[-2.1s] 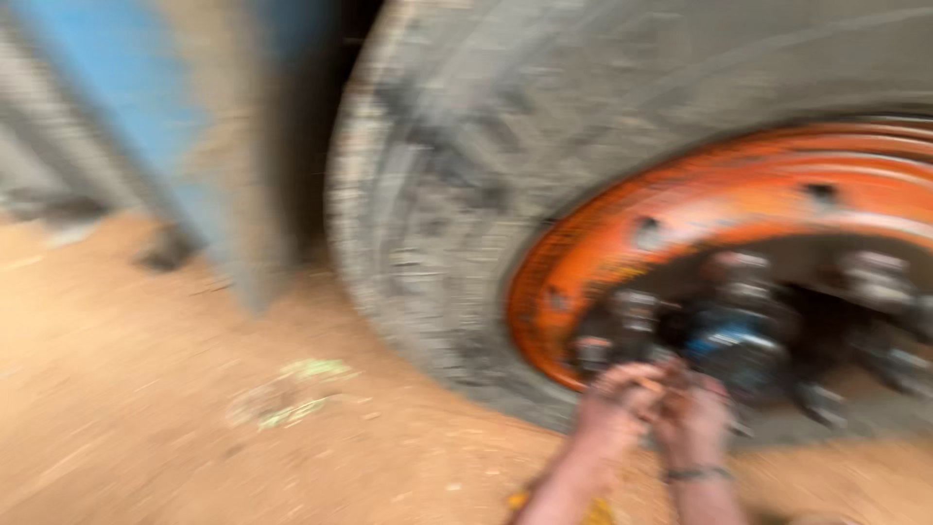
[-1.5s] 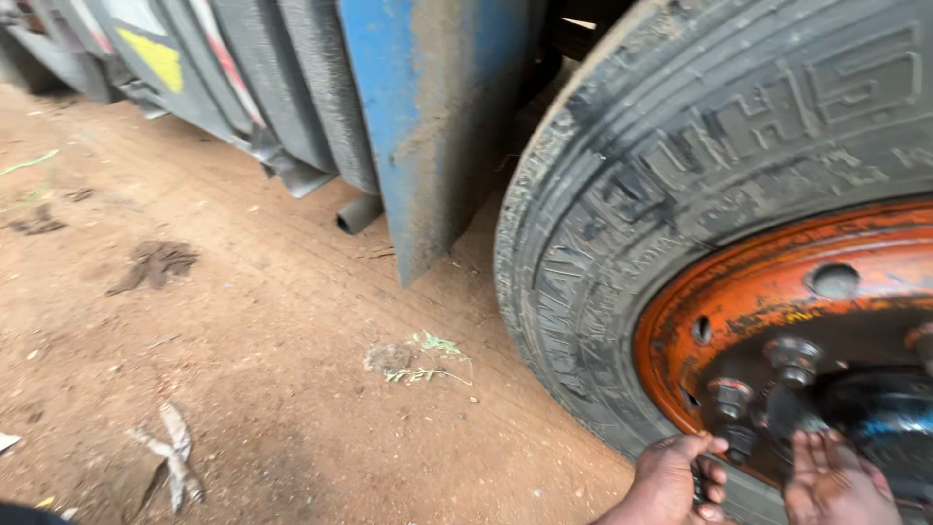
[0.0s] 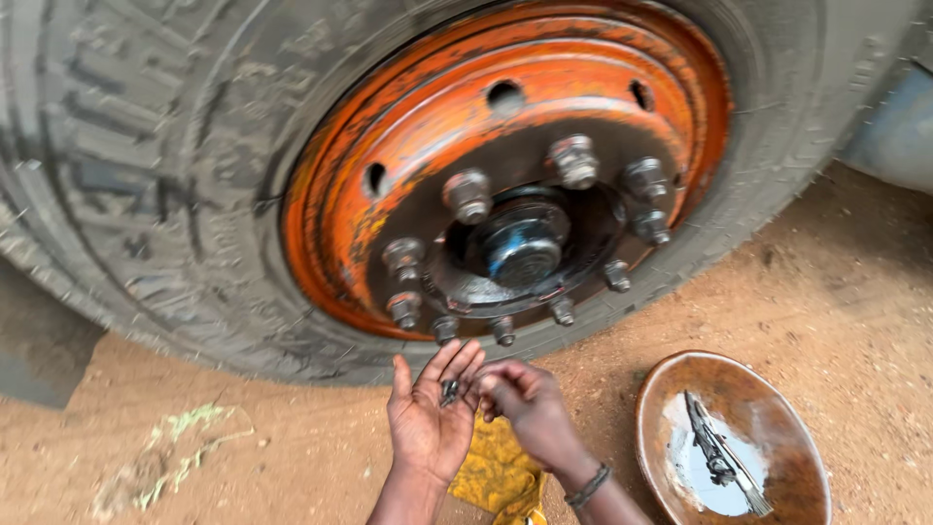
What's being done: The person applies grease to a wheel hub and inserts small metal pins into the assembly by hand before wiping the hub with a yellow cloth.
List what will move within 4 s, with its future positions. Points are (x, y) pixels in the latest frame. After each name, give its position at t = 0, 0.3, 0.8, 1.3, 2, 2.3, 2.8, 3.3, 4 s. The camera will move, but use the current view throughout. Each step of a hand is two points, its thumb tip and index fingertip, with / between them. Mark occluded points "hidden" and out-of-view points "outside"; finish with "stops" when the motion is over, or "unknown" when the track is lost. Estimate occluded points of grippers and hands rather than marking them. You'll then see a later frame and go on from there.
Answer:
small dark bolt: hidden (554, 319) (571, 257) (568, 245) (567, 243) (570, 243) (567, 241) hidden hidden
left hand: (393, 356)/(458, 341) (407, 352)/(466, 344) (408, 342)/(467, 336) (405, 344)/(462, 338) (403, 344)/(460, 337) (400, 345)/(459, 338) (401, 344)/(459, 338) (398, 345)/(458, 336) (390, 340)/(463, 322)
right hand: (483, 382)/(476, 379) (560, 324)/(553, 315) (580, 266)/(578, 257) (569, 252)/(571, 247) (569, 246)/(562, 255) (576, 245)/(567, 258) (573, 241)/(572, 255) stops

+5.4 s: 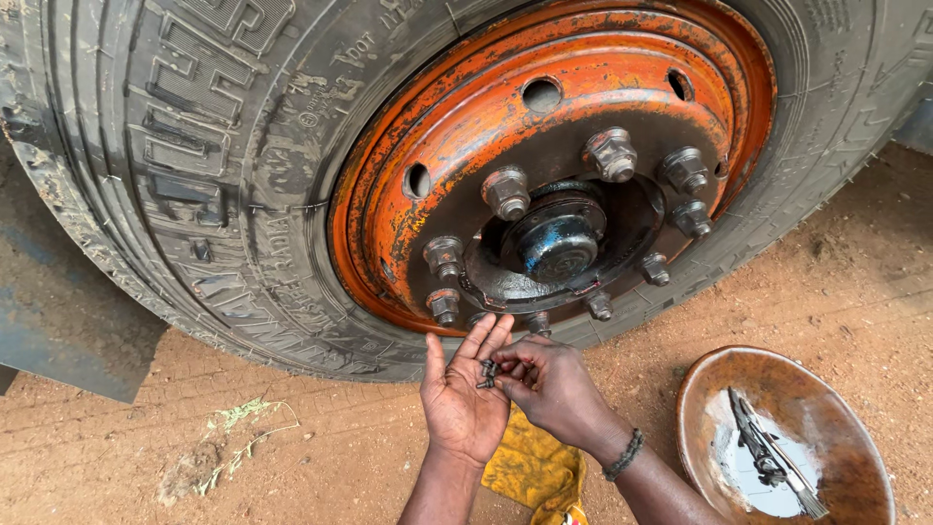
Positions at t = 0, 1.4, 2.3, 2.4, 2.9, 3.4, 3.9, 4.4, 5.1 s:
handful of small dark bolts: (487, 375) hidden (402, 462) (406, 460) (419, 455) (439, 456) (446, 454) (447, 457) (455, 467)
left hand: (425, 337)/(496, 316) (348, 418)/(417, 400) (350, 422)/(419, 416) (355, 418)/(422, 411) (373, 405)/(432, 402) (387, 404)/(457, 393) (395, 405)/(464, 393) (397, 412)/(464, 398) (402, 423)/(471, 406)
right hand: (501, 383)/(496, 361) (552, 289)/(556, 282) (532, 292)/(530, 282) (532, 292)/(532, 283) (541, 286)/(542, 282) (551, 280)/(551, 277) (562, 274)/(558, 274) (572, 277)/(579, 276) (576, 277)/(568, 272)

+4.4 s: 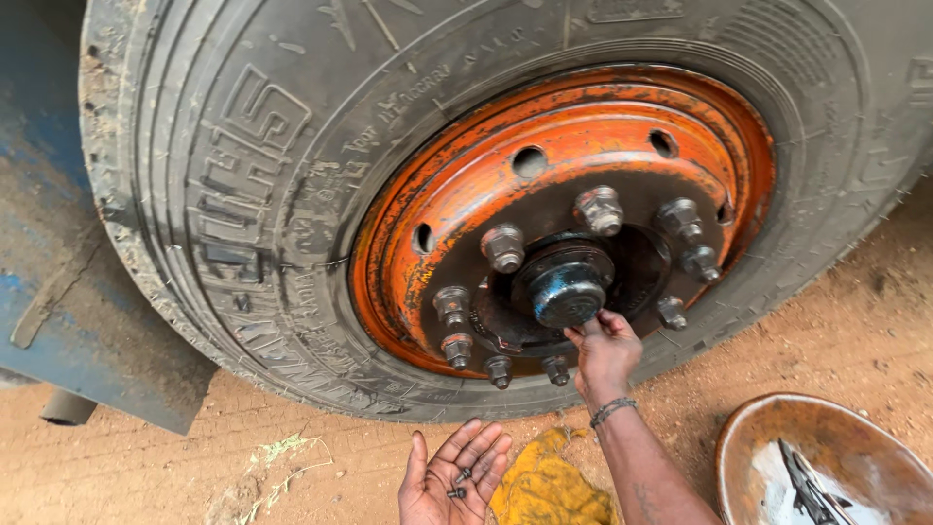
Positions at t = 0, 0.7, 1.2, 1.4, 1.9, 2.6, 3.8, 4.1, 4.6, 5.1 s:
left hand: (414, 438)/(478, 428) (418, 448)/(482, 436) (417, 445)/(483, 432) (416, 444)/(480, 430) (414, 435)/(479, 428) (407, 430)/(475, 417) (414, 419)/(477, 402) (407, 423)/(471, 403) (402, 430)/(468, 412) (404, 432)/(471, 412)
right hand: (586, 314)/(593, 314) (593, 314)/(585, 309) (590, 320)/(582, 316) (589, 314)/(579, 314) (589, 316)/(581, 315) (590, 313)/(584, 317) (478, 448)/(468, 438) (487, 425)/(481, 424) (544, 283)/(546, 273) (541, 274)/(542, 268)

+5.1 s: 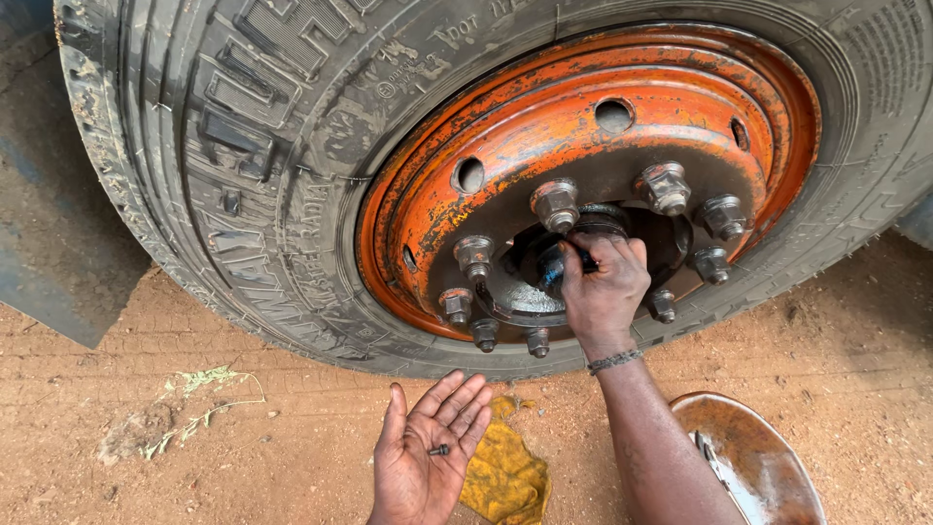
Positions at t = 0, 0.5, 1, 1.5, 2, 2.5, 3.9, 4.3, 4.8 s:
left hand: (392, 391)/(463, 377) (387, 388)/(463, 381) (391, 387)/(467, 379) (391, 392)/(465, 380) (392, 391)/(466, 379) (395, 390)/(468, 379) (393, 371)/(467, 355) stops
right hand: (566, 245)/(573, 239) (562, 239)/(573, 239) (562, 244)/(575, 237) (563, 241)/(577, 241) (562, 245)/(579, 239) (562, 240)/(580, 239) (547, 280)/(550, 265) (532, 271)/(537, 257) (531, 266)/(531, 257)

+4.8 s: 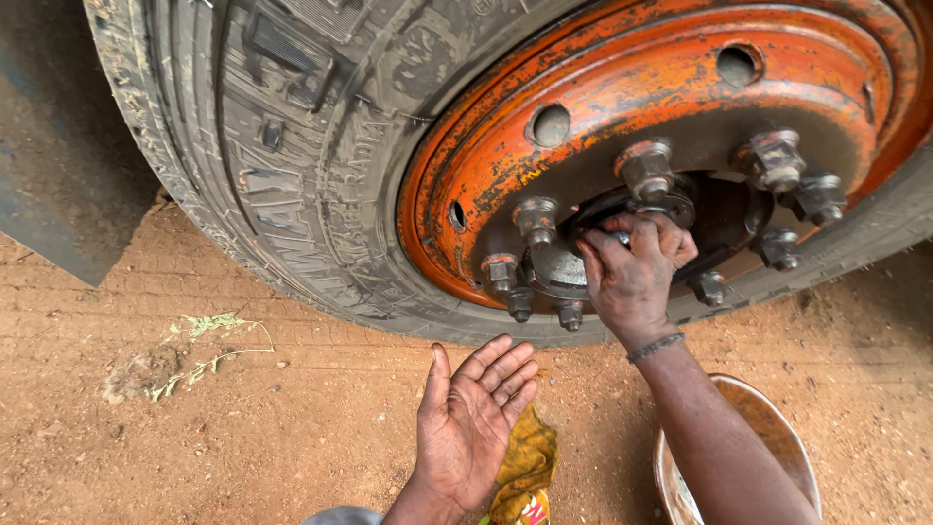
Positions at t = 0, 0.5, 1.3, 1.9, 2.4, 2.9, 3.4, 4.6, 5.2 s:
left hand: (433, 352)/(510, 339) (395, 372)/(480, 357) (418, 360)/(496, 348) (415, 360)/(495, 349) (418, 359)/(495, 350) (418, 359)/(496, 351) (420, 360)/(496, 352) (423, 361)/(496, 355) (430, 363)/(497, 359)

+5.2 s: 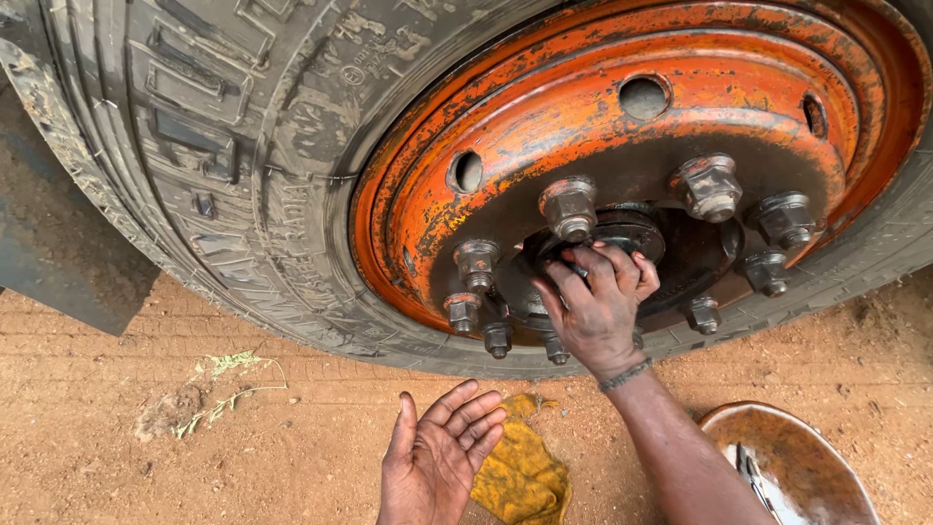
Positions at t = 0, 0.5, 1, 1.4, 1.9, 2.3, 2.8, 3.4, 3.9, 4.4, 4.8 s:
yellow cloth: (522, 470) (522, 470) (522, 470) (522, 470) (522, 470) (522, 470) (522, 470) (522, 470) (511, 448) stops
left hand: (399, 399)/(475, 389) (406, 383)/(480, 373) (405, 377)/(479, 368) (411, 378)/(481, 370) (413, 378)/(480, 371) (410, 382)/(476, 372) (408, 385)/(475, 378) (405, 395)/(470, 383) (457, 409)/(462, 396) (469, 418)/(473, 408) (455, 414)/(466, 405)
right hand: (543, 283)/(551, 271) (542, 273)/(547, 272) (549, 270)/(545, 268) (547, 270)/(551, 272) (550, 265)/(552, 266) (550, 268)/(555, 265) (548, 273)/(552, 266) (527, 474)/(541, 422) (521, 436)/(515, 440) (491, 479)/(475, 436) (535, 434)/(542, 436)

